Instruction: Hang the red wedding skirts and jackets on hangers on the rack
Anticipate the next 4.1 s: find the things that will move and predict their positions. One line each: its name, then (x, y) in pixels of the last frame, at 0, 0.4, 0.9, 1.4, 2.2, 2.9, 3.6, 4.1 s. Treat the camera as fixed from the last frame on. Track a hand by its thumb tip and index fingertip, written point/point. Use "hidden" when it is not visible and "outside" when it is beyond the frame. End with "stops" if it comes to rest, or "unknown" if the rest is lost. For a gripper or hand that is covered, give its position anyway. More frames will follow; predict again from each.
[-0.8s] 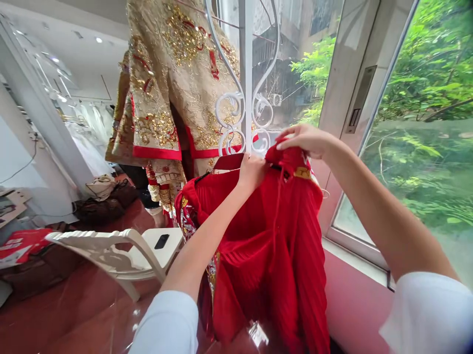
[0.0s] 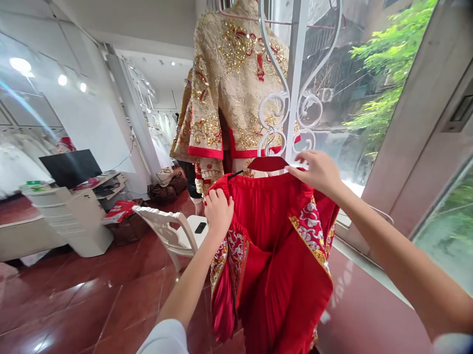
red embroidered pleated skirt: (268, 258) (268, 253) (267, 253) (269, 246) (267, 244) (261, 244) (271, 240) (267, 240)
left hand: (229, 196)/(222, 194) (212, 168)/(211, 177) (247, 161)/(234, 172) (243, 168)/(239, 179) (247, 176)/(242, 174) (263, 237)/(257, 233) (243, 256)/(247, 263) (270, 277)/(270, 276)
right hand: (287, 170)/(295, 169) (261, 169)/(274, 167) (261, 169)/(272, 167) (308, 173)/(302, 171) (294, 179)/(299, 163) (281, 229)/(283, 232) (293, 253)/(288, 249) (275, 269)/(270, 270)

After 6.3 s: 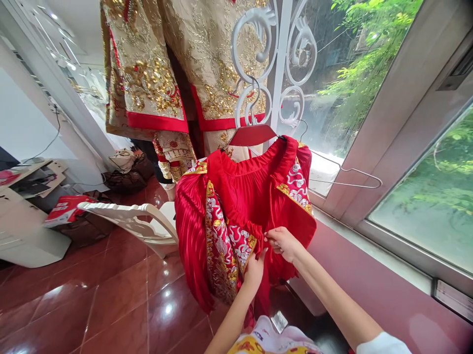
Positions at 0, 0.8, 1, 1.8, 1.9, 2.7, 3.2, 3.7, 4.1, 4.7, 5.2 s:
red embroidered pleated skirt: (240, 224) (241, 223) (241, 223) (245, 219) (244, 216) (248, 217) (254, 222) (264, 234) (267, 247) (253, 235) (261, 241)
left hand: (266, 251)/(265, 252) (283, 274)/(286, 280) (280, 270)/(285, 276) (289, 273)/(287, 263) (268, 260)/(272, 253) (270, 249)/(270, 251) (266, 254)/(271, 263) (170, 209)/(168, 211) (226, 189)/(232, 210) (266, 200)/(269, 198) (253, 173)/(258, 172)
right hand: (266, 231)/(268, 238) (277, 208)/(277, 212) (271, 208)/(278, 209) (278, 251)/(280, 253) (281, 249)/(284, 250) (290, 260)/(294, 262) (284, 256)/(282, 255) (326, 171)/(324, 176) (309, 159)/(307, 170) (292, 185)/(296, 189) (295, 158)/(301, 170)

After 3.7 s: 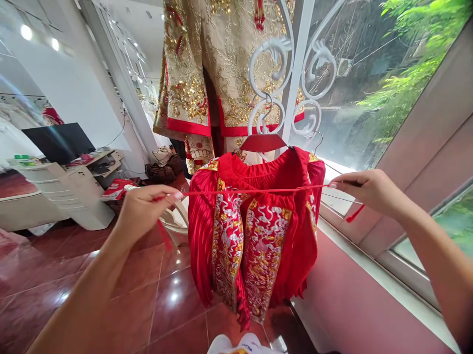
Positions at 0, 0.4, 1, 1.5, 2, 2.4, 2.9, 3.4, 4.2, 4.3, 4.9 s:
red embroidered pleated skirt: (255, 231) (252, 244) (250, 235) (251, 240) (256, 248) (257, 249) (254, 247) (251, 246) (250, 236) stops
left hand: (181, 194)/(180, 196) (225, 184)/(229, 204) (267, 203)/(272, 203) (254, 175)/(257, 174) (251, 199)/(256, 207) (258, 167)/(257, 166) (278, 179)/(272, 184) (274, 185)/(273, 185) (266, 181)/(256, 185) (264, 182)/(255, 187) (222, 166)/(231, 153)
right hand: (328, 183)/(330, 189) (308, 169)/(307, 179) (295, 193)/(299, 197) (296, 166)/(302, 179) (312, 175)/(313, 184) (299, 180)/(304, 194) (283, 180)/(270, 176) (278, 179)/(280, 187) (298, 177)/(303, 179) (296, 184)/(293, 178) (295, 166)/(292, 148)

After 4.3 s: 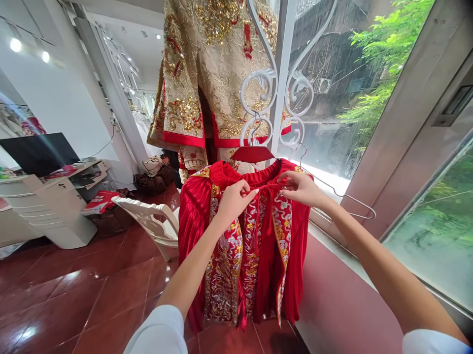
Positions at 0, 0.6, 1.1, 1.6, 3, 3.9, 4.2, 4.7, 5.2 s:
red embroidered pleated skirt: (245, 241) (244, 240) (245, 238) (242, 237) (237, 232) (236, 224) (236, 230) (245, 234) (272, 240)
left hand: (257, 190)/(248, 195) (217, 176)/(225, 164) (213, 160)/(212, 161) (257, 198)/(253, 180) (257, 239)/(260, 228) (263, 244)/(264, 249) (241, 217)/(243, 215) (201, 183)/(202, 178) (289, 264)/(296, 264)
right hand: (286, 191)/(282, 185) (284, 175)/(280, 158) (289, 159)/(287, 166) (288, 158)/(292, 172) (263, 228)/(261, 226) (263, 193)/(264, 198) (295, 174)/(296, 177) (303, 176)/(301, 175) (327, 281)/(329, 262)

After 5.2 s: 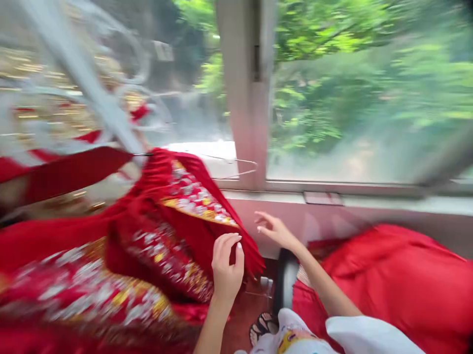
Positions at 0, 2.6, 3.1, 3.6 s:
red embroidered jacket: (395, 285) hidden outside (125, 335)

